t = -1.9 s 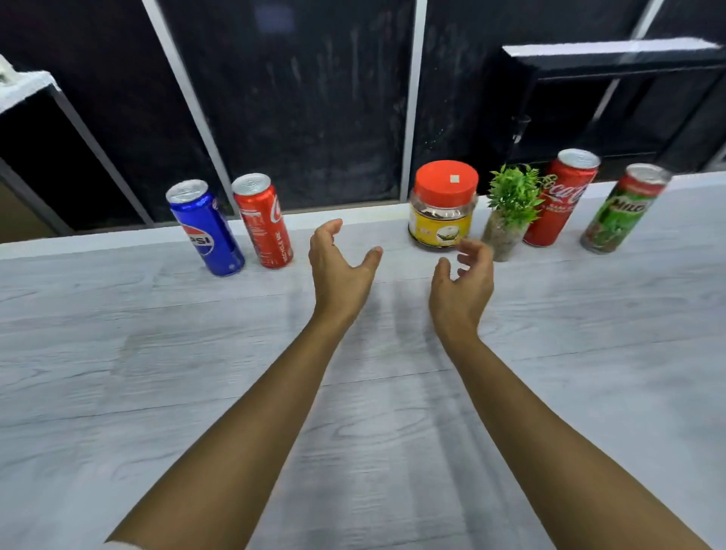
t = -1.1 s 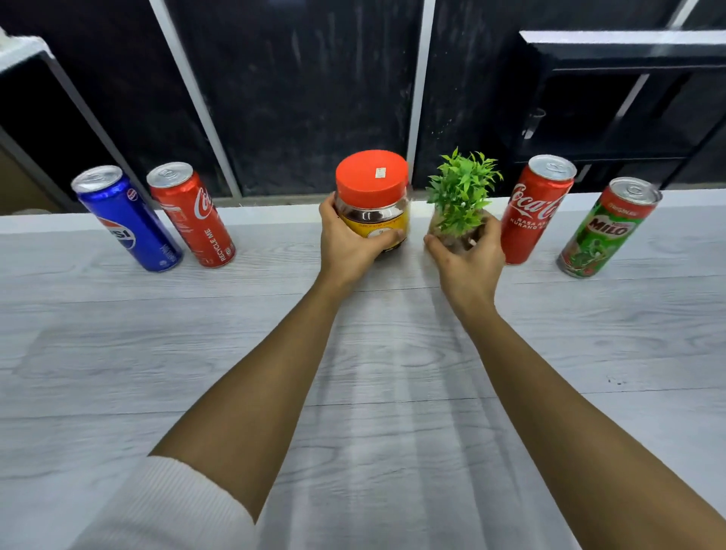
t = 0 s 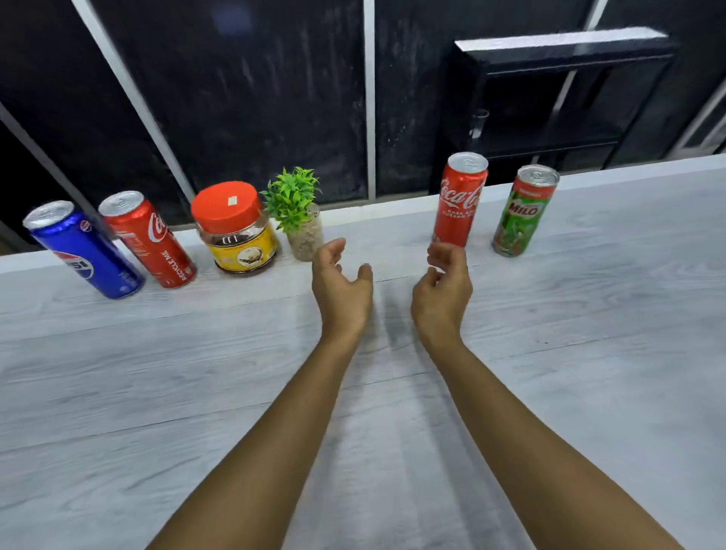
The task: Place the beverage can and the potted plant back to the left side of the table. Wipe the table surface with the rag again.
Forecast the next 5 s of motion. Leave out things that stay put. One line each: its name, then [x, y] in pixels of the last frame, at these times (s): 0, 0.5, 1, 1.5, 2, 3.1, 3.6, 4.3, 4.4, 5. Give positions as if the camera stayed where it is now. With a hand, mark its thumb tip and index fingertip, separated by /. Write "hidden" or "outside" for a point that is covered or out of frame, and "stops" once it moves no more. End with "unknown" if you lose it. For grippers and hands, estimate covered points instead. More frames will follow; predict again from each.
red Coca-Cola can: [459, 201] [459, 196] [372, 184] [357, 195] stops
green Milo can: [524, 211] [523, 208] [439, 189] [398, 193] stops
dark brown rag: hidden hidden hidden hidden hidden outside outside [436, 272] [439, 256] [492, 231]
left hand: [373, 263]/[348, 239] [486, 231]/[442, 203] [400, 214]/[362, 197] [388, 223]/[349, 205] [348, 315]/[343, 298] outside outside [449, 271]/[433, 258] [457, 250]/[432, 234] [520, 239]/[507, 221]
right hand: [442, 275]/[444, 247] [504, 233]/[538, 210] [418, 214]/[439, 196] [386, 220]/[407, 198] [381, 341]/[378, 316] outside outside/[221, 549] [566, 303]/[572, 290] [564, 304]/[570, 289] [613, 309]/[615, 288]

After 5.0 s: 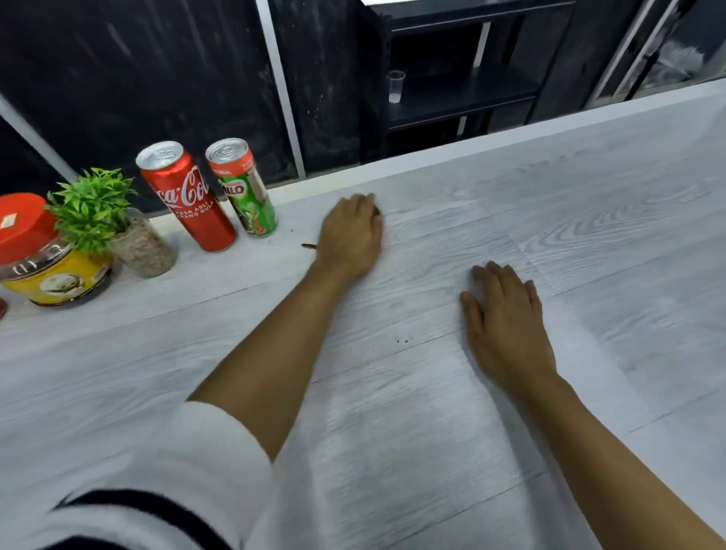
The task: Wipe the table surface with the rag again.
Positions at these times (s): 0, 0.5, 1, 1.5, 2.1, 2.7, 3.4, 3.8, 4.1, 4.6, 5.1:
dark brown rag: [361, 218] [407, 311] [320, 243] [267, 264] [291, 273] [60, 462] outside outside outside outside outside
left hand: [388, 224]/[378, 204] [424, 325]/[411, 290] [321, 242]/[325, 228] [262, 267]/[272, 248] [305, 275]/[298, 249] [91, 471]/[77, 429] outside outside outside outside outside
right hand: [474, 293]/[481, 269] [478, 313]/[469, 290] [406, 298]/[408, 279] [401, 299]/[406, 276] [410, 290]/[407, 280] [261, 478]/[244, 447] outside outside outside outside outside

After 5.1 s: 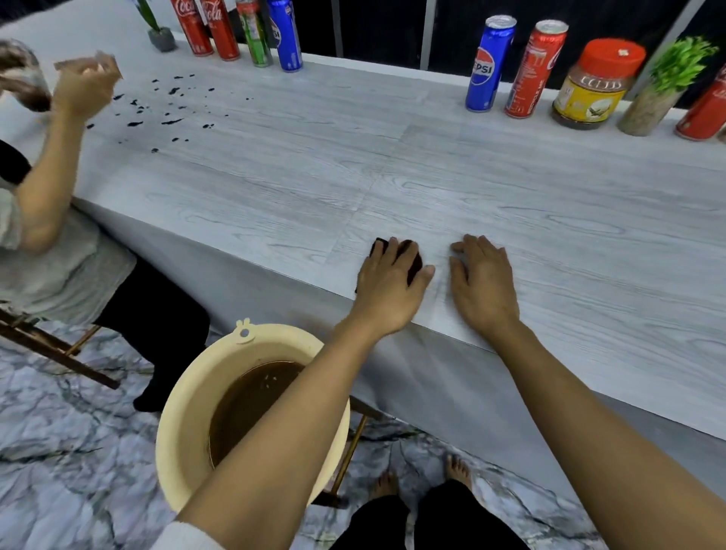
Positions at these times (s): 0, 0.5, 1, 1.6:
dark brown rag: [398, 261] [392, 280] [333, 345] [329, 456]
left hand: [423, 265]/[412, 243] [383, 267]/[365, 259] [327, 349]/[319, 342] [307, 456]/[297, 475]
right hand: [456, 258]/[454, 251] [398, 256]/[405, 253] [332, 322]/[321, 312] [312, 434]/[309, 418]

